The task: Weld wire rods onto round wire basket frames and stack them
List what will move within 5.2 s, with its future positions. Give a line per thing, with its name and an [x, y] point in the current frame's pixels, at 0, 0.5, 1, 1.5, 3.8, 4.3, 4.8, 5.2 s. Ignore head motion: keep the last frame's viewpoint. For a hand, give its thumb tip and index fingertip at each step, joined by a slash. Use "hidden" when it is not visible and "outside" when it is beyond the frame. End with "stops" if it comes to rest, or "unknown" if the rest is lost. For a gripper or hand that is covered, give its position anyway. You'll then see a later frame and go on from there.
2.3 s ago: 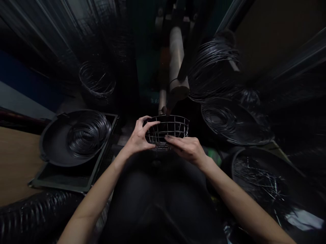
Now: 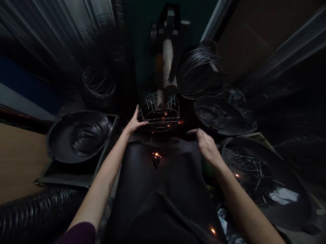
round wire basket: [159, 113] [152, 124] [164, 125] [162, 124] hidden [162, 118] [166, 132] [166, 133]
short wire rods: hidden hidden hidden hidden hidden [236, 180] [193, 163] [170, 138]
left hand: [149, 122]/[138, 103] [146, 134]/[137, 114] [158, 133]/[158, 117] [159, 130]/[159, 114] unknown
right hand: [196, 129]/[186, 135] [172, 144]/[171, 139] [166, 133]/[160, 125] [165, 129]/[161, 124] [234, 153]/[234, 151] [232, 171]/[236, 180] [196, 159]/[195, 161] [170, 141]/[171, 142]

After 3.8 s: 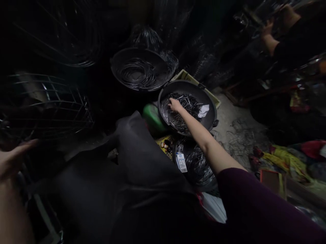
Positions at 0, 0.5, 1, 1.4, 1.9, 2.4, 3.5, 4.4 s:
round wire basket: hidden [62, 126] [68, 148] [76, 145] [64, 140] [54, 137] [50, 126] [34, 153]
short wire rods: hidden [178, 126] [137, 145] [83, 150] hidden hidden hidden [56, 155]
right hand: [170, 105]/[170, 102] [173, 121]/[179, 125] [135, 141]/[140, 139] [81, 155]/[91, 150] [74, 149]/[66, 145] [66, 139]/[58, 135] [52, 110]/[55, 108] [60, 162]/[68, 152]

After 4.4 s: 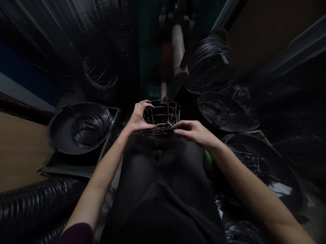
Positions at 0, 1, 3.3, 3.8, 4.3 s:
round wire basket: [161, 117] [168, 115] hidden hidden [168, 127]
short wire rods: hidden hidden hidden [234, 165] [235, 156]
left hand: [157, 127]/[153, 109] [163, 122]/[163, 107] unknown
right hand: [174, 130]/[172, 128] [172, 120]/[167, 117] [235, 159]/[236, 159] [231, 165]/[234, 161] [235, 149]/[235, 147]

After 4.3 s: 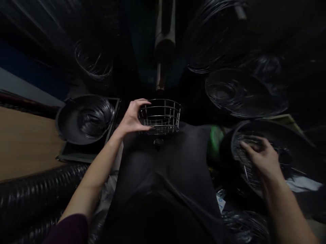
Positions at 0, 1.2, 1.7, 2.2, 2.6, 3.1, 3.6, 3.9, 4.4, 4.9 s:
round wire basket: [160, 117] [161, 106] [159, 104] [158, 100] [156, 99] [157, 107] [165, 132] [163, 133] [165, 131] [161, 126]
short wire rods: [241, 146] [161, 110] hidden hidden hidden hidden [247, 173] [247, 172] hidden hidden
left hand: [154, 126]/[149, 103] [155, 116]/[153, 101] [157, 108]/[154, 91] [155, 100]/[151, 80] [154, 101]/[149, 80] [153, 117]/[146, 96] [159, 142]/[155, 126] [153, 135]/[147, 114] [151, 125]/[157, 116] [147, 119]/[153, 109]
right hand: [242, 138]/[243, 135] [164, 116]/[158, 111] [162, 106]/[158, 101] [167, 95]/[167, 95] [167, 97]/[167, 97] [196, 112]/[196, 111] [247, 168]/[255, 174] [246, 167]/[255, 172] [193, 127]/[194, 115] [174, 116]/[170, 106]

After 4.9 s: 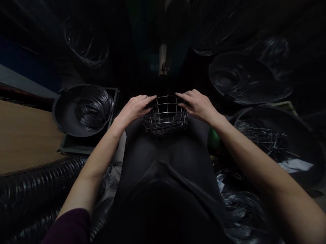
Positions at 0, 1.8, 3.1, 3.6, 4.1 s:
round wire basket: [165, 115] [160, 80] [168, 100] [167, 95] [163, 91]
left hand: [150, 108]/[156, 96] [145, 89]/[135, 63] [160, 110]/[160, 91] [161, 104]/[160, 85] [160, 95]/[158, 75]
right hand: [178, 104]/[175, 94] [218, 69]/[204, 82] [171, 109]/[163, 102] [170, 101]/[165, 98] [169, 92]/[164, 87]

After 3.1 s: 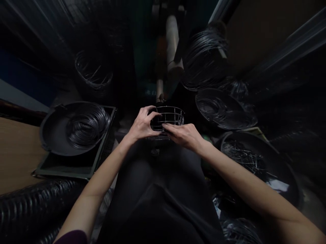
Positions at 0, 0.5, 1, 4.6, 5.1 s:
round wire basket: [166, 123] [166, 119] [162, 116] [98, 210] [96, 210]
left hand: [159, 131]/[160, 116] [160, 126]/[160, 111] [159, 118]/[158, 102] [102, 223]/[103, 228] [104, 191]/[104, 193]
right hand: [169, 132]/[162, 124] [168, 125]/[164, 121] [167, 117]/[163, 112] unknown

